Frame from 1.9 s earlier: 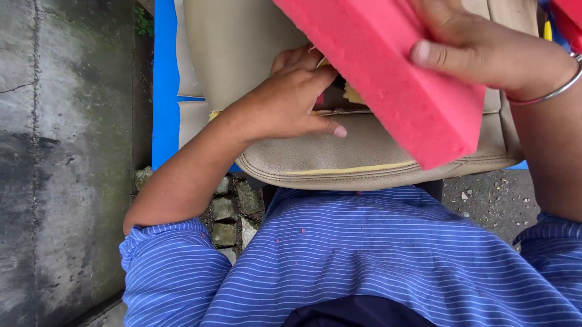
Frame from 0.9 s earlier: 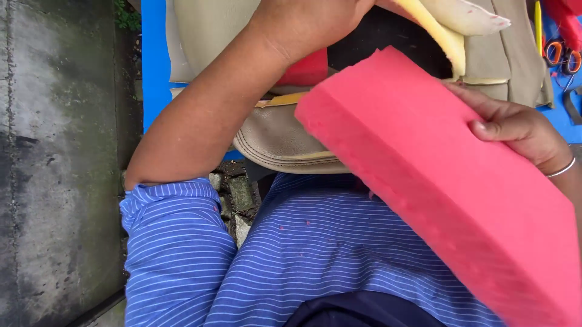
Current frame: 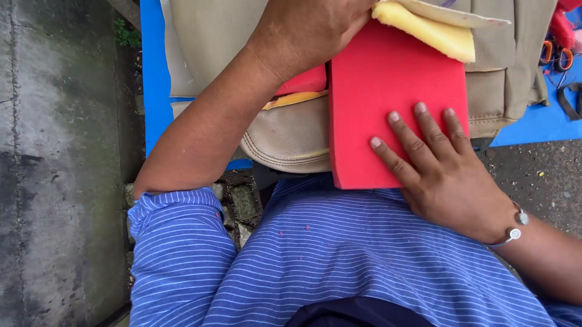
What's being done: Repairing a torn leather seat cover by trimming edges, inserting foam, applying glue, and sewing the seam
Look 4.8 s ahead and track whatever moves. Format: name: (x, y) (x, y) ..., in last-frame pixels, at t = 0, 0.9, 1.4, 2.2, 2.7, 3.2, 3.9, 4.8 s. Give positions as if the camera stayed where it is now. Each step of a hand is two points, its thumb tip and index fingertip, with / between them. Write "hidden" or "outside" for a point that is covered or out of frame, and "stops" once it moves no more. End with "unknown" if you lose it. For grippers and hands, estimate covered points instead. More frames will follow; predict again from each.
red foam block: (398, 95) (397, 85) (397, 77) (394, 71) (373, 81) (408, 76) (403, 75) (376, 80)
beige leather seat cover: (327, 59) (359, 60) (344, 66) (346, 65) (344, 64) (345, 58) (343, 34) (355, 61)
left hand: (353, 25)/(348, 32) (360, 30)/(366, 9) (337, 163)/(357, 145) (287, 84)/(294, 73) (289, 92)/(304, 69) (382, 95)/(420, 26) (389, 105)/(408, 40) (324, 107)/(316, 16)
right hand: (398, 172)/(373, 140) (388, 100)/(373, 74) (406, 80)/(372, 62) (407, 71)/(376, 48) (371, 84)/(352, 59) (368, 164)/(372, 139) (362, 165)/(367, 158) (394, 110)/(415, 45)

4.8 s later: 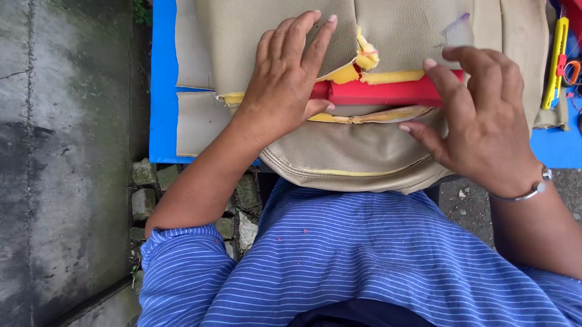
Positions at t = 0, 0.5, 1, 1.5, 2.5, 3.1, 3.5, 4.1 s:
red foam block: (387, 93) (368, 88) (357, 97) (391, 96) (413, 85) (426, 101) (354, 73) hidden
beige leather seat cover: (368, 68) (359, 67) (359, 69) (359, 79) (366, 66) (366, 67) (371, 64) (365, 71)
left hand: (332, 111)/(332, 18) (319, 116)/(332, 44) (332, 79)/(326, 79) (335, 158)/(326, 116) (369, 105)/(341, 81) (395, 110)/(433, 82) (339, 118)/(338, 86) (340, 77)/(343, 78)
right hand: (402, 126)/(432, 60) (380, 87)/(390, 40) (381, 91)/(377, 68) (361, 153)/(367, 108) (413, 141)/(416, 121) (449, 146)/(463, 122) (422, 97)/(434, 77) (386, 99)/(403, 80)

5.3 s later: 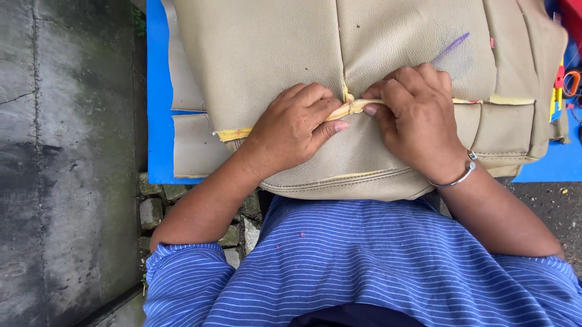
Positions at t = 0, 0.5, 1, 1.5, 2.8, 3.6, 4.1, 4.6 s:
beige leather seat cover: (355, 77) (355, 75) (350, 80) (354, 78) (348, 64) (343, 60) stops
left hand: (347, 126)/(340, 107) (294, 145)/(262, 135) (288, 110)/(260, 111) (333, 121)/(323, 106) (331, 125)/(322, 102) (365, 107)/(358, 47) (405, 101)/(389, 87) (403, 96)/(392, 86)
right hand: (365, 105)/(369, 95) (388, 121)/(400, 99) (401, 105)/(426, 97) (399, 105)/(417, 95) (426, 98)/(440, 92) (419, 95)/(431, 88) (417, 87)/(428, 87) (406, 98)/(412, 90)

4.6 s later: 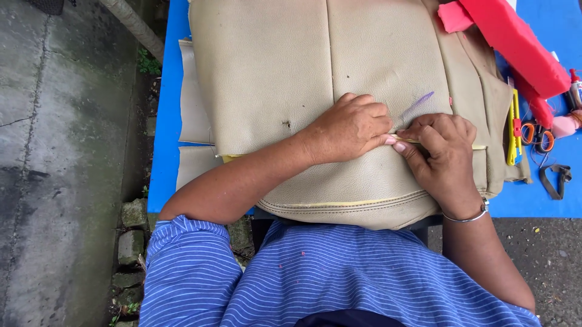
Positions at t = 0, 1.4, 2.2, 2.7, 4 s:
left hand: (392, 141)/(383, 132) (344, 149)/(330, 138) (390, 153)/(377, 136) (386, 145)/(372, 137) (384, 141)/(375, 136)
right hand: (395, 142)/(400, 136) (380, 142)/(376, 121) (381, 140)/(379, 126) (389, 141)/(382, 117) (518, 148)/(532, 128)

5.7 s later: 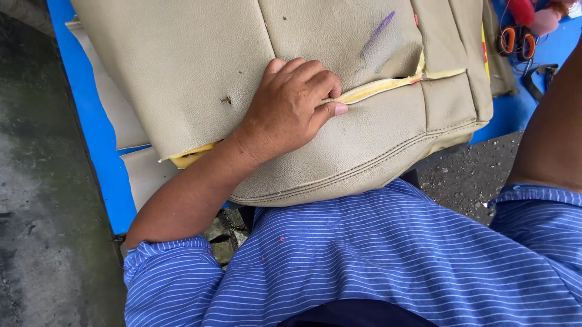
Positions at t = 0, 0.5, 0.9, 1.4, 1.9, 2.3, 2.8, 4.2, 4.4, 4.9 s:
beige leather seat cover: (286, 82) (286, 80) (286, 88) (289, 105) (290, 105) (291, 100) (290, 93) stops
glue tube with red cap: hidden hidden (424, 33) (405, 61) (399, 57) (394, 54) (424, 43) (413, 66) (405, 58) (415, 55)
left hand: (347, 108)/(332, 96) (349, 110)/(334, 98) (343, 115)/(335, 99) (338, 113)/(329, 103) (342, 113)/(330, 100) (341, 111)/(331, 98) (341, 111)/(331, 89) (339, 93)/(338, 91) (338, 91)/(337, 86) (342, 88)/(331, 88)

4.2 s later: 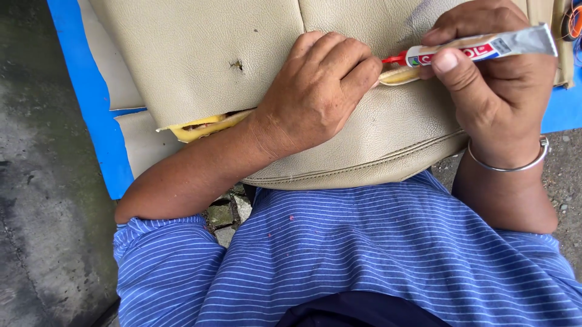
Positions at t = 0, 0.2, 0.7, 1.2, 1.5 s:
glue tube with red cap: (473, 50) (464, 38) (474, 34) (490, 15) (498, 13)
left hand: (376, 75)/(373, 72) (375, 73)/(373, 66) (376, 68)/(363, 66) (400, 62)/(387, 49) (400, 59)/(379, 48)
right hand: (443, 49)/(434, 52) (418, 31)/(420, 62) (429, 21)/(437, 59) (445, 5)/(441, 29) (469, 6)/(452, 17)

